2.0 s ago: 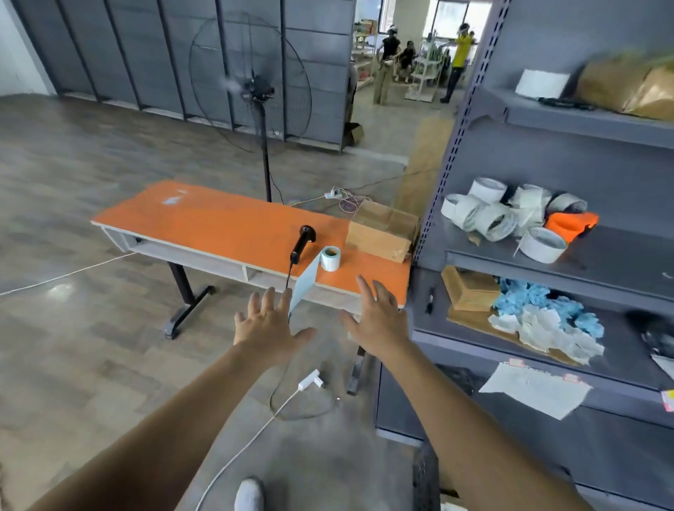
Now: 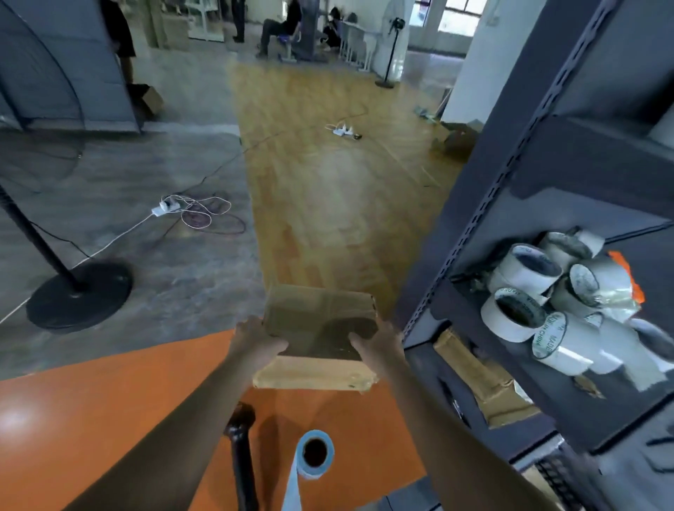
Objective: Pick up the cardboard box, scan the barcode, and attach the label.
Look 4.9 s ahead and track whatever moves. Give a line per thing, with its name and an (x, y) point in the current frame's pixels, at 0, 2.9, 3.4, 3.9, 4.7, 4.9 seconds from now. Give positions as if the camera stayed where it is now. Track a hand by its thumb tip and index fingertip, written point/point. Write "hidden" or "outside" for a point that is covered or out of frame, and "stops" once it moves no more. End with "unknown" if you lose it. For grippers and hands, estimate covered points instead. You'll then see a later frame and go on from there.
cardboard box with shipping label: (318, 337) (51, 500) (66, 487) (76, 480) (129, 465) (129, 465)
left hand: (286, 347)/(269, 330) outside unknown
right hand: (351, 332)/(378, 308) (114, 489)/(156, 430) outside/(150, 429) outside/(147, 421) (227, 457)/(255, 417) (231, 466)/(252, 429)

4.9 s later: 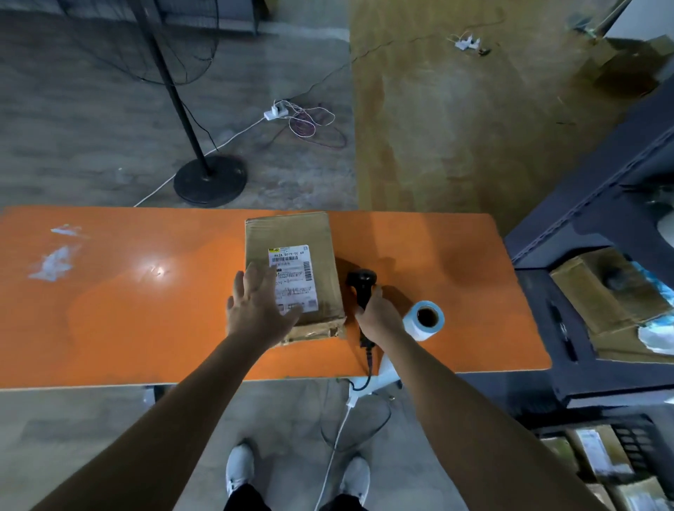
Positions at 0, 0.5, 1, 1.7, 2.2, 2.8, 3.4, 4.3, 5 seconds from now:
black barcode scanner: (363, 301) (379, 264) (303, 259) (292, 268) (364, 294) (368, 302) (367, 319) stops
label roll with blue backing strip: (423, 320) (423, 320) (423, 320) (423, 320) (423, 320) (423, 320) (415, 328) (377, 254) (356, 232)
left hand: (299, 305)/(273, 264) (304, 312)/(277, 267) (280, 320)/(267, 271) (271, 322)/(260, 273) (319, 305)/(298, 261) (349, 308)/(329, 268) (381, 309)/(364, 275) (371, 264)/(355, 235) (351, 248)/(344, 206)
right hand: (360, 305)/(376, 286) (369, 272)/(377, 264) (298, 253)/(304, 270) (297, 259)/(298, 277) (355, 295)/(361, 302) (365, 310)/(370, 308) (411, 317)/(416, 298) (389, 258)/(395, 236) (386, 234)/(381, 212)

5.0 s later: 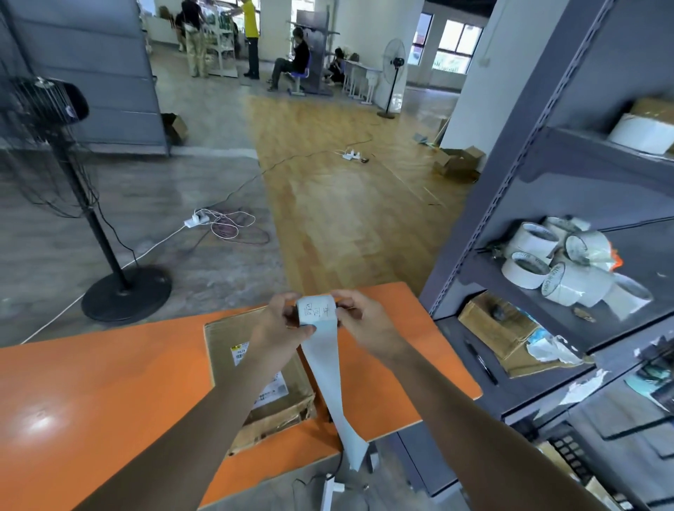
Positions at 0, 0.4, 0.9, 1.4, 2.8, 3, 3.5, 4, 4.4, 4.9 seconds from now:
label roll with blue backing strip: (317, 313) (316, 313) (319, 319) (330, 321) (369, 375) (374, 380) stops
small white sticker label: (318, 310) (317, 312) (320, 315) (330, 307) (342, 364) (338, 362) (287, 362) (262, 370) (259, 391) (254, 405)
left hand: (312, 327)/(300, 296) (308, 330)/(303, 294) (314, 329)/(305, 294) (311, 309)/(315, 305) (327, 360)/(328, 353) (322, 358)/(325, 350) (267, 363)/(276, 350) (239, 381)/(251, 371) (238, 399)/(237, 389) (221, 403)/(222, 396)
right hand: (336, 310)/(329, 295) (332, 308)/(327, 295) (337, 308)/(335, 308) (341, 327)/(343, 287) (368, 372)/(367, 361) (359, 358)/(353, 358) (306, 351)/(302, 357) (278, 359)/(279, 358) (274, 385)/(286, 395) (265, 391)/(270, 401)

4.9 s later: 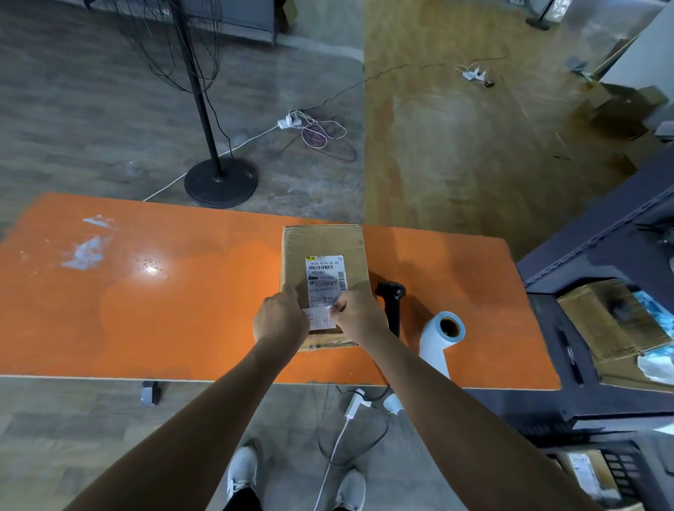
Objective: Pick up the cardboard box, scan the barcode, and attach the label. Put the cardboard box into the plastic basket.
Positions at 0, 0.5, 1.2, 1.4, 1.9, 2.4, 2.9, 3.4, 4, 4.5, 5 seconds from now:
cardboard box with shipping label: (325, 284) (325, 284) (328, 287) (336, 284) (424, 286) outside outside outside outside outside outside
small white sticker label: (319, 317) (320, 319) (320, 318) (329, 314) (409, 324) outside outside outside outside outside outside
left hand: (290, 306)/(292, 300) (314, 305)/(276, 303) (302, 306)/(296, 285) (305, 306)/(302, 280) (381, 300)/(373, 266) outside/(539, 482) outside outside outside outside outside
right hand: (332, 308)/(335, 319) (314, 299)/(335, 292) (348, 310)/(365, 307) (355, 303)/(368, 294) (454, 313)/(472, 302) outside outside outside outside outside outside

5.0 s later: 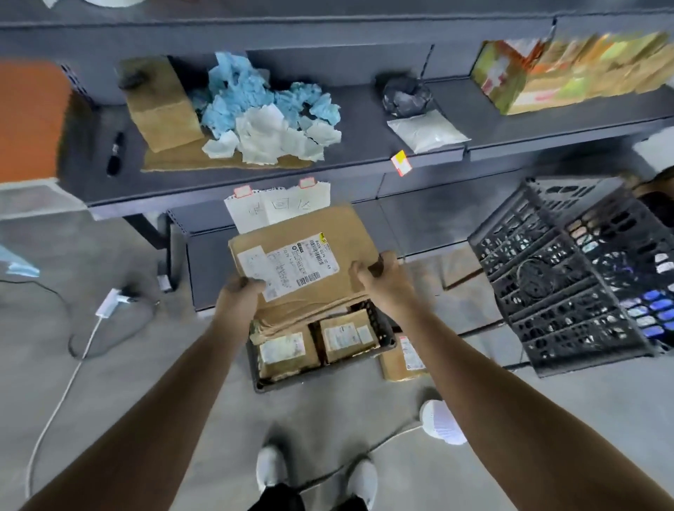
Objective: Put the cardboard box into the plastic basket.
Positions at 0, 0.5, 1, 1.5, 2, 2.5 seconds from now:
cardboard box with shipping label: (305, 268) (295, 311) (285, 317) (285, 314) (287, 322) (285, 328)
small white sticker label: (254, 264) (262, 300) (258, 309) (259, 310) (261, 317) (262, 321)
left hand: (264, 284)/(263, 275) (286, 338)/(268, 309) (272, 323)/(257, 312) (274, 325)/(263, 313) (278, 323)/(264, 310) (276, 316)/(252, 298)
right hand: (356, 263)/(372, 266) (319, 302)/(335, 284) (295, 312)/(310, 288) (295, 313)/(309, 286) (301, 310)/(316, 287) (306, 314)/(317, 288)

